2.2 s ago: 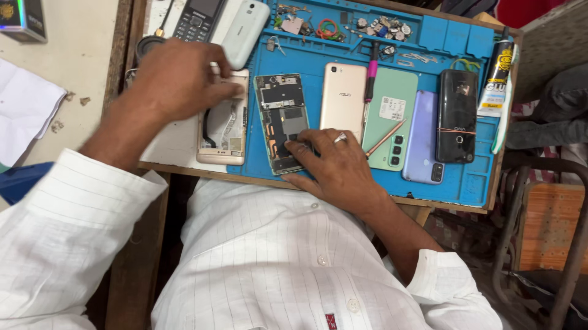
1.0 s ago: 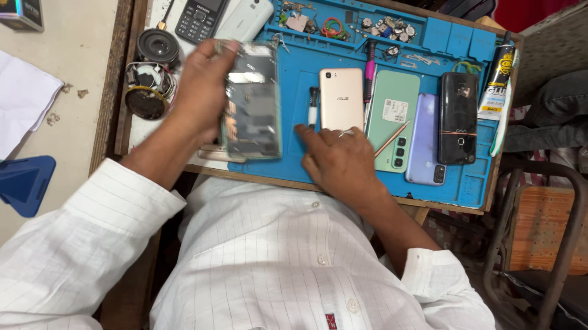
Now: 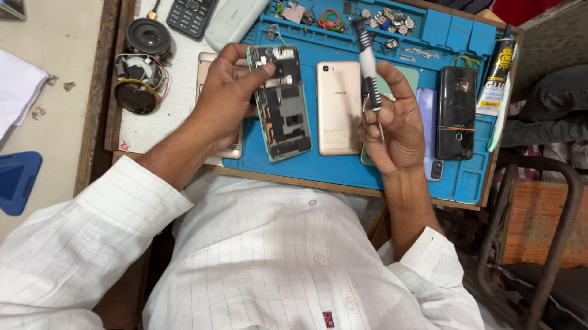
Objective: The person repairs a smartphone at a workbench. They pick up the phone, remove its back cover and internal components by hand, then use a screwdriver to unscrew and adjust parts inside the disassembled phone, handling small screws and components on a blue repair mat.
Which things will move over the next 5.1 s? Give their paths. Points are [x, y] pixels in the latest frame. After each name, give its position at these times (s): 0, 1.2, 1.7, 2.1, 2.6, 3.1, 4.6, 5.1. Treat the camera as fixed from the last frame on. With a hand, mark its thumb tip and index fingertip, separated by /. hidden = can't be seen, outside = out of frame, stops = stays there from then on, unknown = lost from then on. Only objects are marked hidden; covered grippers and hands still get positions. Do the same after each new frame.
opened green-edged smartphone: [280, 103] [310, 105] [321, 100] [327, 88] [282, 45] [297, 60] [306, 64] [319, 70]
black and white screwdriver: [368, 66] [377, 130] [385, 134] [384, 125] [328, 145] [357, 136] [370, 144] [376, 131]
left hand: [271, 68]/[263, 56] [303, 88]/[304, 38] [313, 89]/[309, 24] [300, 96]/[307, 63] [262, 47]/[261, 18] [275, 67]/[276, 35] [284, 69]/[286, 28] [294, 87]/[301, 33]
right hand: [384, 115]/[379, 69] [346, 111]/[352, 96] [346, 114]/[347, 116] [346, 106]/[347, 102] [317, 125]/[313, 110] [336, 111]/[338, 100] [334, 125]/[344, 119] [356, 114]/[357, 100]

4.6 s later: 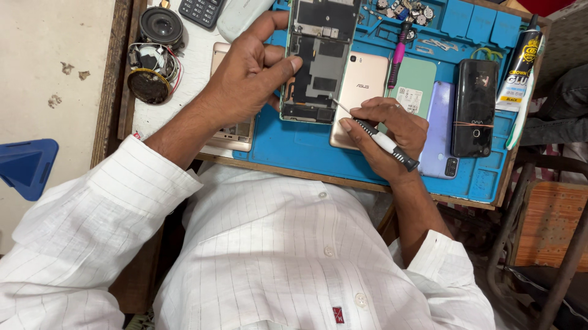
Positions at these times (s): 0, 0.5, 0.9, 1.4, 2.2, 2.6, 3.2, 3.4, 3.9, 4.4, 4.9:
opened green-edged smartphone: [319, 57] [333, 63] [340, 71] [343, 74] [336, 71] [332, 73] [333, 78] [339, 83] [332, 91] [336, 104] [336, 107]
black and white screwdriver: [382, 140] [390, 127] [376, 117] [383, 111] [387, 105] [388, 106] [387, 108] [387, 107] [375, 114] [387, 107] [383, 107]
left hand: [296, 61]/[299, 19] [306, 80]/[315, 25] [321, 73]/[325, 38] [331, 72]/[328, 37] [332, 70]/[322, 38] [334, 76]/[326, 35] [329, 79]/[322, 47] [333, 88]/[329, 54] [345, 91]/[335, 66] [349, 98]/[344, 73] [349, 102]/[336, 72]
right hand: [346, 120]/[356, 114] [369, 109]/[371, 94] [353, 111]/[352, 101] [356, 109]/[356, 99] [363, 102]/[361, 88] [365, 104]/[366, 89] [363, 103]/[362, 90] [365, 100]/[360, 88] [352, 109]/[349, 100] [369, 100]/[362, 94] [361, 100]/[359, 94]

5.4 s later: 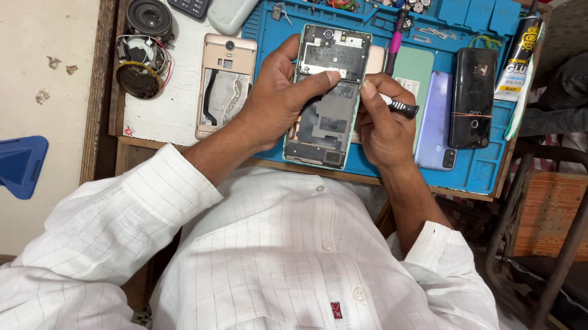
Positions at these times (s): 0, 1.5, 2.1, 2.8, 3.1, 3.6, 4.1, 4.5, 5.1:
opened green-edged smartphone: [326, 97] [311, 90] [314, 90] [315, 112] [313, 96] [311, 97] [308, 112] [307, 101] [322, 102]
black and white screwdriver: [386, 102] [414, 98] [399, 118] [412, 90] [394, 131] [395, 125] [412, 90] [444, 85] [387, 101]
left hand: [334, 78]/[333, 53] [320, 62]/[295, 20] [320, 68]/[302, 15] [328, 91]/[320, 34] [320, 73]/[307, 13] [322, 76]/[310, 10] [328, 97]/[324, 43] [332, 82]/[318, 22] [337, 73]/[326, 13]
right hand: [369, 87]/[353, 90] [394, 91]/[392, 68] [373, 106]/[375, 89] [380, 92]/[379, 92] [358, 109]/[370, 102] [356, 105]/[369, 101] [373, 90]/[378, 90] [422, 79]/[411, 77] [365, 87]/[356, 90]

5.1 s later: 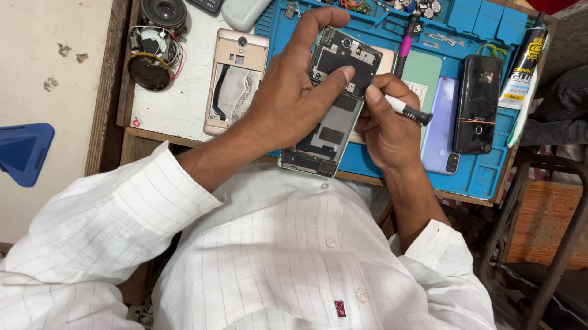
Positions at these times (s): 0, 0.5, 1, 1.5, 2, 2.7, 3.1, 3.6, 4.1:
opened green-edged smartphone: [330, 102] [332, 105] [323, 98] [312, 89] [352, 107] [362, 64] [360, 65] [361, 78] [351, 68]
black and white screwdriver: [394, 105] [394, 92] [391, 99] [377, 93] [398, 95] [398, 134] [397, 128] [395, 127] [365, 135]
left hand: [347, 74]/[341, 14] [350, 80]/[345, 23] [323, 54]/[315, 31] [307, 53]/[282, 26] [322, 119]/[334, 104] [329, 108]/[333, 82] [328, 112]/[340, 73] [328, 114]/[344, 86] [325, 107]/[337, 74]
right hand: [373, 90]/[363, 92] [360, 94]/[360, 75] [375, 85]/[351, 88] [347, 112]/[346, 83] [400, 86]/[425, 53] [361, 119]/[365, 105] [358, 116]/[359, 105] [358, 118]/[358, 107] [335, 120]/[340, 110]

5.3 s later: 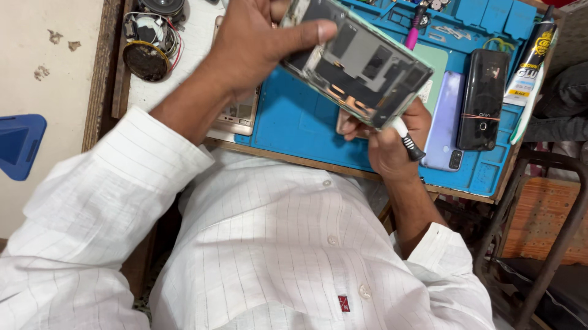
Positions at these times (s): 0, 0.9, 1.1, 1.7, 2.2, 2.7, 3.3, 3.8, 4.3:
opened green-edged smartphone: [349, 57] [326, 60] [322, 60] [326, 68] [315, 66] [308, 57] [294, 53] [297, 60] [302, 66]
black and white screwdriver: [399, 127] [350, 144] [354, 143] [353, 144] [344, 143] [345, 140] [349, 127] hidden hidden
copper screwdriver: hidden [402, 120] [402, 120] [402, 120] [402, 120] [402, 120] [402, 120] [404, 128] [415, 114]
left hand: [330, 29]/[319, 13] [337, 27]/[324, 6] [338, 29]/outside [344, 46]/[331, 8] [337, 44]/[317, 0] [310, 3]/[315, 5] outside/[297, 9] [310, 27]/outside [317, 35]/outside
right hand: [387, 129]/[366, 103] [327, 140]/[310, 142] [335, 141]/[311, 140] [322, 140]/[310, 144] [317, 137]/[305, 147] [316, 139]/[308, 142] [334, 114]/[334, 102] [416, 129]/[396, 110] [416, 123]/[416, 113]

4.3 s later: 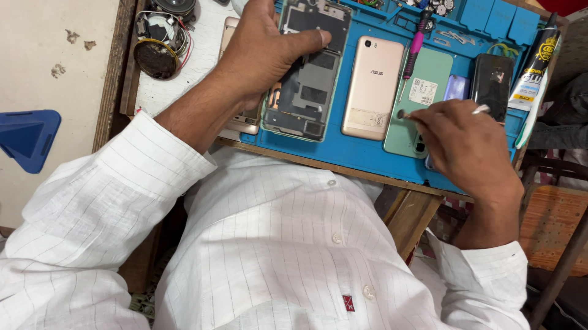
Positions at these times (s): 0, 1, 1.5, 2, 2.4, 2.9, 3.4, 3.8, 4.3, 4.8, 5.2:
opened green-edged smartphone: [307, 69] [334, 99] [336, 100] [340, 103] [341, 103] [335, 111] [333, 102] [335, 108] [335, 94] [349, 101] [363, 95]
copper screwdriver: [415, 116] [405, 112] [399, 116] [397, 123] [397, 124] [391, 92] [408, 113] [403, 123] [415, 84] hidden hidden
left hand: [322, 39]/[306, 1] [353, 73]/[352, 56] [349, 69]/[352, 58] [351, 67]/[356, 61] [353, 66]/[356, 62] [353, 84]/[351, 71] [349, 79]/[346, 58] [354, 85]/[352, 59] [341, 78]/[342, 47] [353, 95]/[354, 67] [349, 96]/[356, 53]
right hand: [420, 127]/[420, 117] [414, 107]/[442, 102] [410, 110]/[440, 107] [398, 115]/[426, 111] [395, 118]/[424, 114] [392, 92]/[411, 85] [424, 112]/[445, 100] [406, 112]/[431, 106] [432, 79]/[447, 68] [381, 93]/[374, 92] [390, 83]/[389, 87]

